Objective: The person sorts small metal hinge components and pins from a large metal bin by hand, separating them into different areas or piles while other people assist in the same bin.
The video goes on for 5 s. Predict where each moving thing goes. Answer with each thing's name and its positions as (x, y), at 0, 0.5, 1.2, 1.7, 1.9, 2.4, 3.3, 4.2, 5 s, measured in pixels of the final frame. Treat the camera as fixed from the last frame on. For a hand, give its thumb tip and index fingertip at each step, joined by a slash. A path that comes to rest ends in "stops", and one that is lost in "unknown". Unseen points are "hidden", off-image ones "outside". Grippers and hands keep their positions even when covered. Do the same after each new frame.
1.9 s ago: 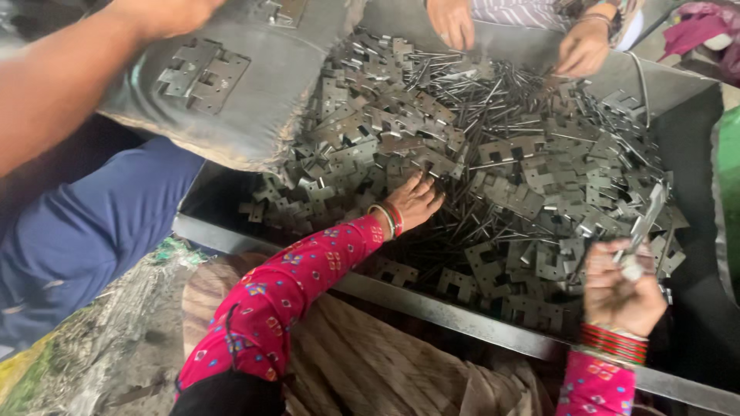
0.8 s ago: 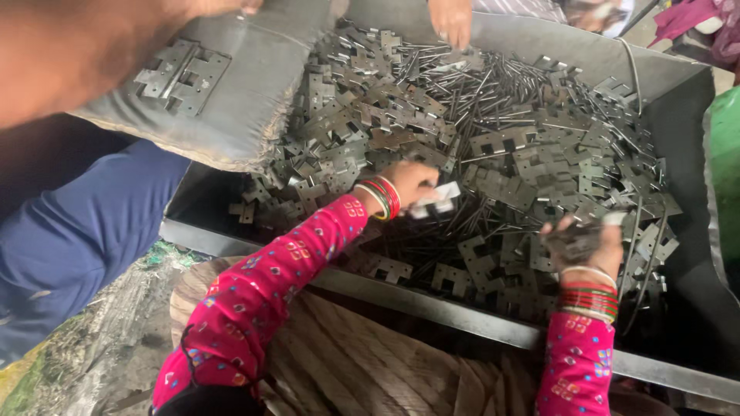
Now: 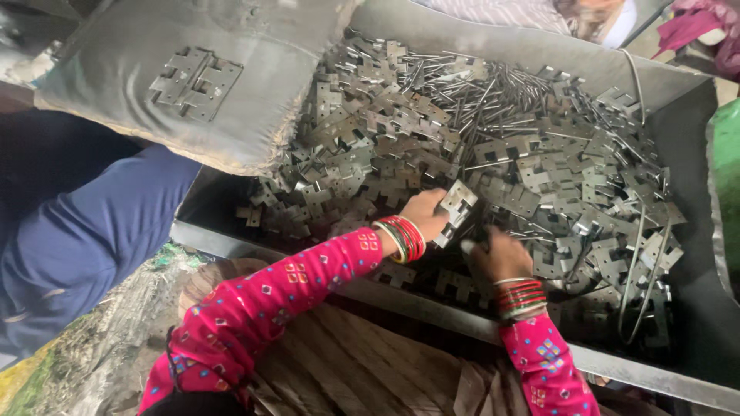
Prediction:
steel hinge leaf: (462, 215) (377, 163) (238, 79) (238, 79) (238, 79) (238, 79) hidden hidden hidden
steel hinge leaf: (451, 207) (362, 156) (217, 73) (217, 73) (217, 73) (217, 73) hidden hidden hidden
steel hinge leaf: hidden hidden (495, 235) (549, 235) (553, 230) (564, 218) hidden (244, 79) hidden
steel hinge leaf: hidden hidden hidden hidden (421, 173) (403, 135) hidden (223, 74) hidden
steel hinge pin: hidden hidden hidden hidden hidden (497, 208) hidden (228, 80) hidden
steel hinge leaf: hidden hidden hidden hidden hidden hidden hidden (524, 244) (624, 231)
left hand: (446, 212)/(449, 197) (396, 154)/(402, 137) (362, 103)/(360, 88) (404, 175)/(401, 171) (416, 160)/(411, 154) (409, 125)/(406, 122) (412, 171)/(415, 144) (404, 186)/(408, 178) (446, 193)/(436, 184)
right hand: (471, 242)/(489, 235) (465, 254)/(484, 234) (521, 233)/(530, 225) (559, 224)/(542, 219) (452, 230)/(465, 226) (519, 213)/(523, 212) (461, 285)/(458, 265) (545, 243)/(550, 233) (623, 245)/(629, 223)

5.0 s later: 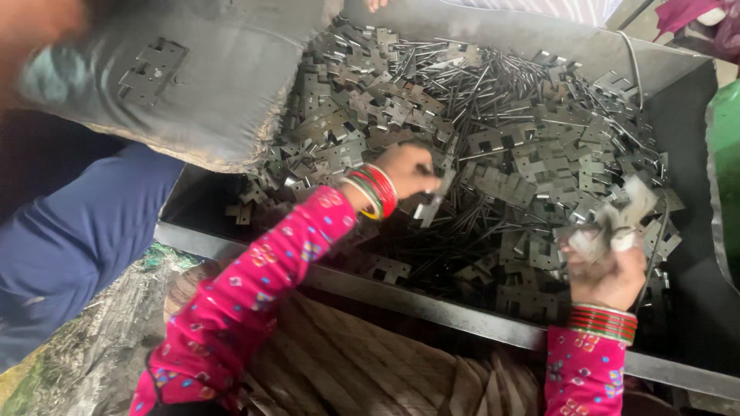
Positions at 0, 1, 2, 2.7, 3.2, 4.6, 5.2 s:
steel hinge leaf: (613, 220) (537, 250) (223, 65) stops
steel hinge leaf: (435, 194) (438, 187) (206, 62) stops
rusty hinge leaf: hidden hidden hidden hidden (426, 150) hidden (169, 60)
left hand: (436, 184)/(426, 175) (455, 174)/(452, 166) (362, 92)/(357, 70) (421, 187)/(417, 180) (429, 129)/(429, 133) (229, 38)/(230, 35) (406, 155)/(410, 152)
right hand: (615, 232)/(621, 209) (539, 228)/(519, 229) (527, 252)/(542, 240) (464, 250)/(472, 245) (454, 252)/(464, 233) (493, 269)/(514, 251) (492, 264)/(508, 252)

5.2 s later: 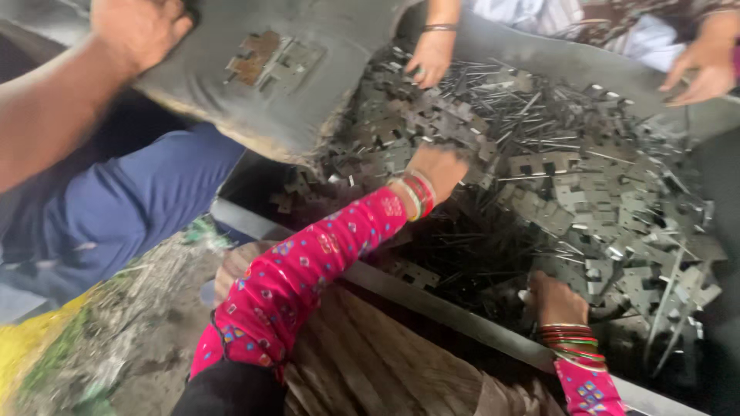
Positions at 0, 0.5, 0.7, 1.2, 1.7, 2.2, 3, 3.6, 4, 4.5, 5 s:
steel hinge leaf: hidden (609, 283) (660, 322) (613, 291) (574, 265) (501, 218) (299, 71) stops
steel hinge leaf: hidden hidden hidden (490, 169) (484, 161) (492, 209) (279, 67) (279, 67) (279, 67) (279, 67) hidden
steel hinge leaf: hidden hidden hidden hidden hidden hidden hidden (595, 287) (476, 253) (589, 263) (490, 272)
steel hinge leaf: hidden hidden hidden hidden hidden hidden hidden hidden hidden (463, 183) (484, 240)
left hand: (454, 174)/(459, 171) (437, 198)/(433, 195) (432, 191)/(432, 188) (475, 157)/(481, 160) (485, 157)/(484, 146) (486, 211)/(492, 195) (382, 82)/(381, 55) (419, 240)/(423, 231) (443, 217)/(444, 211) (479, 162)/(477, 155) (496, 252)/(479, 228)
right hand: (523, 294)/(541, 285) (643, 297)/(647, 292) (727, 325)/(672, 295) (464, 260)/(457, 241) (595, 245)/(579, 241) (503, 266)/(515, 254) (505, 282)/(518, 268) (652, 268)/(601, 271) (481, 261)/(485, 250) (584, 245)/(575, 244) (507, 246)/(488, 252)

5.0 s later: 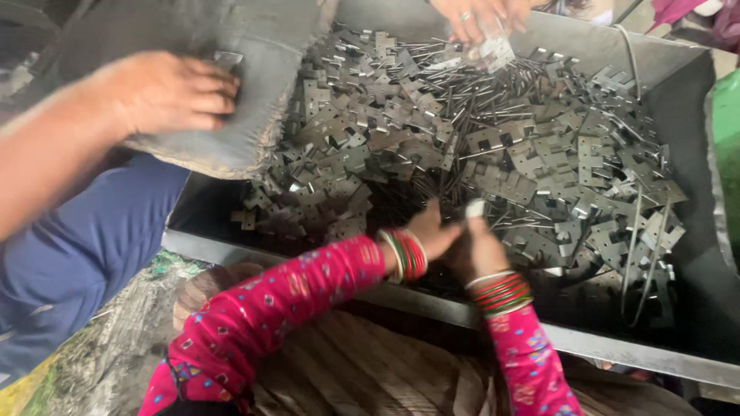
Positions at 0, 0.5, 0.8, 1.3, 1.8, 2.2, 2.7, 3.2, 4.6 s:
steel hinge leaf: (449, 215) (374, 163) (323, 128) (225, 60) hidden hidden hidden hidden hidden
steel hinge leaf: hidden hidden hidden (557, 218) (540, 218) (521, 229) (502, 240) hidden (200, 77)
steel hinge leaf: hidden hidden hidden hidden hidden (418, 151) (459, 184) hidden (180, 73)
left hand: (459, 225)/(440, 204) (330, 81)/(329, 62) (220, 60)/(205, 40) (417, 260)/(416, 258) (400, 189)/(401, 188) (400, 151)/(409, 137) (459, 201)/(456, 174) (348, 104)/(349, 85) (389, 178)/(384, 172)
right hand: (471, 217)/(455, 225) (526, 240)/(540, 232) (495, 234)/(520, 225) (535, 223)/(549, 208) (558, 210)/(548, 193) (456, 217)/(450, 207) (516, 215)/(497, 210) (537, 209)/(563, 215) (419, 230)/(422, 217)

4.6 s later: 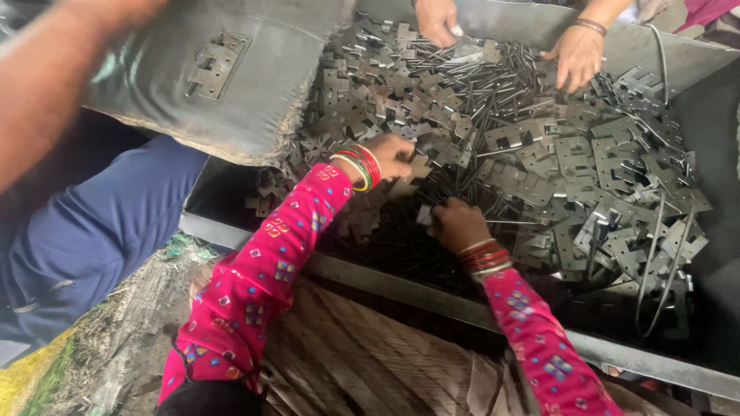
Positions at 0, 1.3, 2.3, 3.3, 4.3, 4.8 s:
steel hinge leaf: hidden hidden (584, 247) (527, 256) (332, 131) (235, 68)
steel hinge leaf: hidden hidden hidden (470, 185) (305, 108) (218, 67)
left hand: (407, 174)/(402, 168) (368, 96)/(368, 67) (390, 211)/(390, 206) (470, 196)/(470, 175) (235, 38)/(221, 20) (383, 165)/(381, 157)
right hand: (434, 228)/(437, 215) (543, 256)/(559, 248) (635, 226)/(574, 225) (548, 234)/(526, 225) (512, 201)/(518, 184) (613, 217)/(604, 210)

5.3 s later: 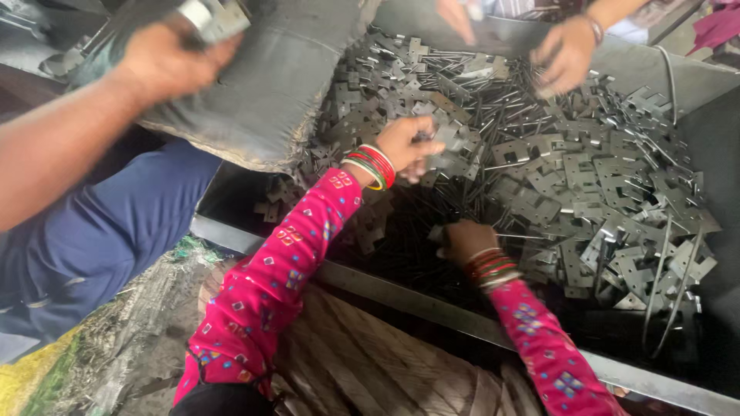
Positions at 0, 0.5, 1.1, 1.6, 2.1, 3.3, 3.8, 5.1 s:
steel hinge leaf: (591, 207) (577, 216) (477, 189) (363, 130) (252, 73) hidden hidden hidden
steel hinge leaf: (445, 150) (430, 113) (465, 186) (353, 128) (235, 67) hidden hidden hidden
steel hinge pin: hidden (511, 208) hidden hidden (237, 73) hidden hidden hidden
steel hinge leaf: hidden hidden hidden hidden (569, 186) (467, 215) (491, 230) hidden
steel hinge leaf: hidden hidden hidden hidden hidden (427, 145) (465, 190) (240, 58)
left hand: (441, 147)/(430, 146) (430, 107)/(432, 106) (462, 195)/(466, 185) (248, 56)/(242, 41) (398, 169)/(396, 156) (418, 140)/(414, 121) (480, 206)/(470, 197) (389, 162)/(388, 157)
right hand: (446, 243)/(453, 238) (550, 211)/(546, 206) (493, 211)/(491, 208) (519, 207)/(530, 186) (583, 194)/(581, 189) (455, 223)/(465, 213) (509, 200)/(487, 203) (545, 195)/(546, 184)

